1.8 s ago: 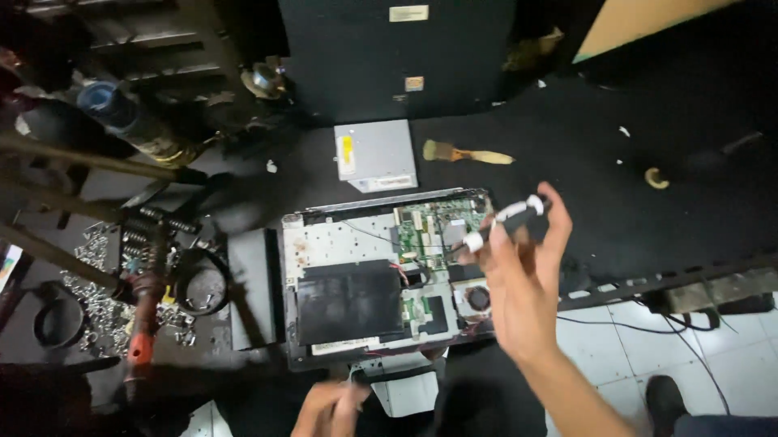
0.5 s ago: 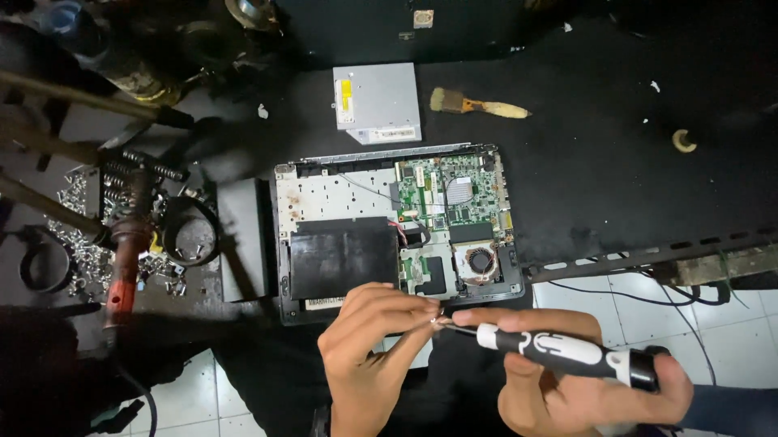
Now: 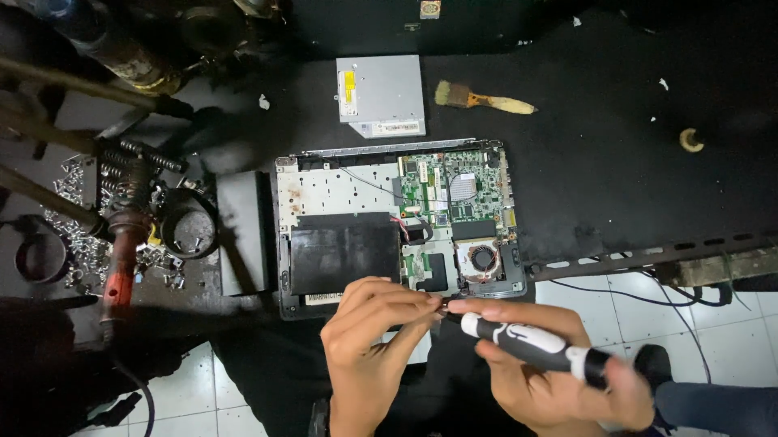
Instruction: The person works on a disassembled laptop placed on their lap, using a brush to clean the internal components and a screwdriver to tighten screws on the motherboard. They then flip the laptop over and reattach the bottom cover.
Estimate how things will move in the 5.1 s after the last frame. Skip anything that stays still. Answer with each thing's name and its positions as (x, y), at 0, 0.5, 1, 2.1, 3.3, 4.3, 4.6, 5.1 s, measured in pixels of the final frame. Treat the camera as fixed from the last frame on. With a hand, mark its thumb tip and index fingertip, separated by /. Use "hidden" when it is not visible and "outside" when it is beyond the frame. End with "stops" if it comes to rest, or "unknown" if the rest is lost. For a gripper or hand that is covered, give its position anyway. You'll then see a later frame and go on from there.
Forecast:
black and white screwdriver: (525, 342) (498, 333) (609, 274) (541, 275) stops
left hand: (443, 314)/(435, 308) (440, 298)/(433, 295) (479, 264)/(486, 236) (475, 259)/(481, 233) stops
right hand: (485, 336)/(596, 347) (519, 331)/(470, 300) (582, 271)/(665, 263) (518, 280)/(568, 267) (520, 283)/(569, 266) (515, 279)/(563, 271) (517, 281)/(573, 273) (522, 284)/(564, 271)

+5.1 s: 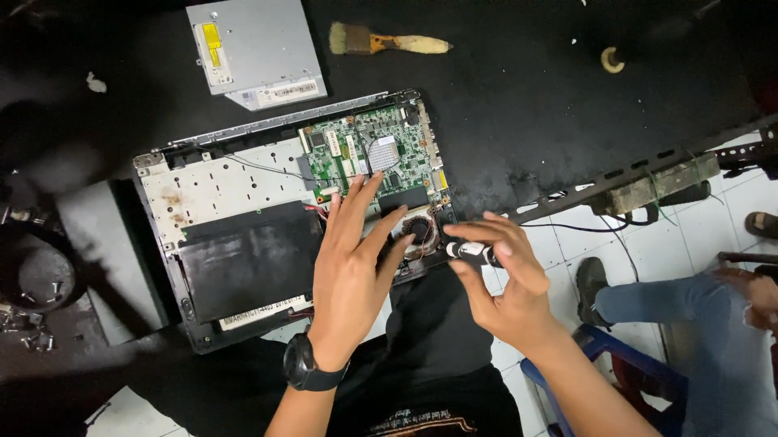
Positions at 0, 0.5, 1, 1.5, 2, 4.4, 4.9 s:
black and white screwdriver: (472, 252) (475, 253) (471, 252) (474, 248) (475, 249) (370, 136) (545, 390)
left hand: (408, 237)/(405, 209) (406, 237)/(405, 210) (405, 235)/(405, 208) (403, 235)/(406, 208) (405, 235)/(405, 208) (308, 351)/(327, 348) (397, 393)/(405, 370)
right hand: (459, 257)/(498, 248) (464, 258)/(502, 249) (457, 261)/(498, 244) (459, 255)/(497, 246) (451, 258)/(496, 250) (340, 176)/(434, 45) (622, 359)/(529, 375)

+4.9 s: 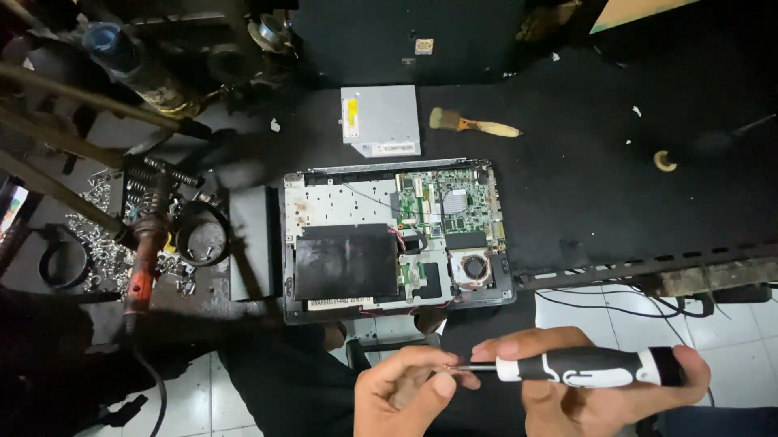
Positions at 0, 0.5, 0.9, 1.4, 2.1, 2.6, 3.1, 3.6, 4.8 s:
black and white screwdriver: (571, 368) (562, 405) (559, 393) (524, 364) (501, 280) (484, 278) (474, 280) stops
left hand: (450, 370)/(457, 361) (452, 377)/(442, 368) (443, 367)/(438, 362) (442, 339)/(435, 334) (450, 263)/(455, 239) (449, 263)/(451, 248) stops
right hand: (632, 349)/(559, 356) (549, 412)/(493, 362) (514, 399)/(487, 358) (514, 351)/(462, 326) (482, 290)/(523, 268) (468, 291)/(500, 266) (466, 286)/(491, 264) (462, 288)/(486, 269) (465, 289)/(486, 271)

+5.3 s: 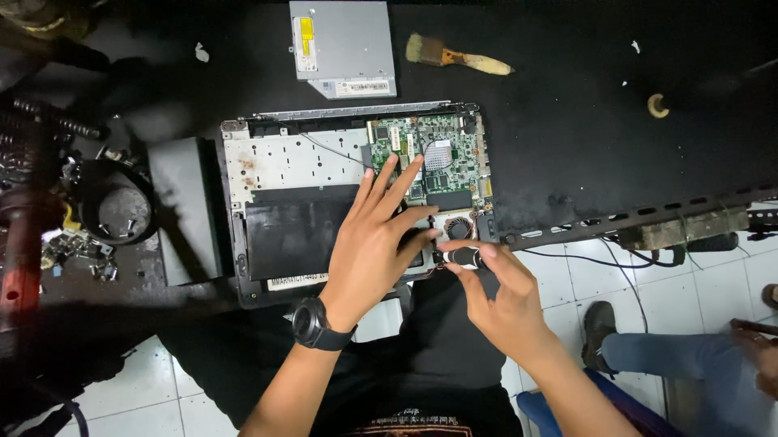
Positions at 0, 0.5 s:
right hand: (457, 267)/(473, 244) (455, 259)/(492, 245)

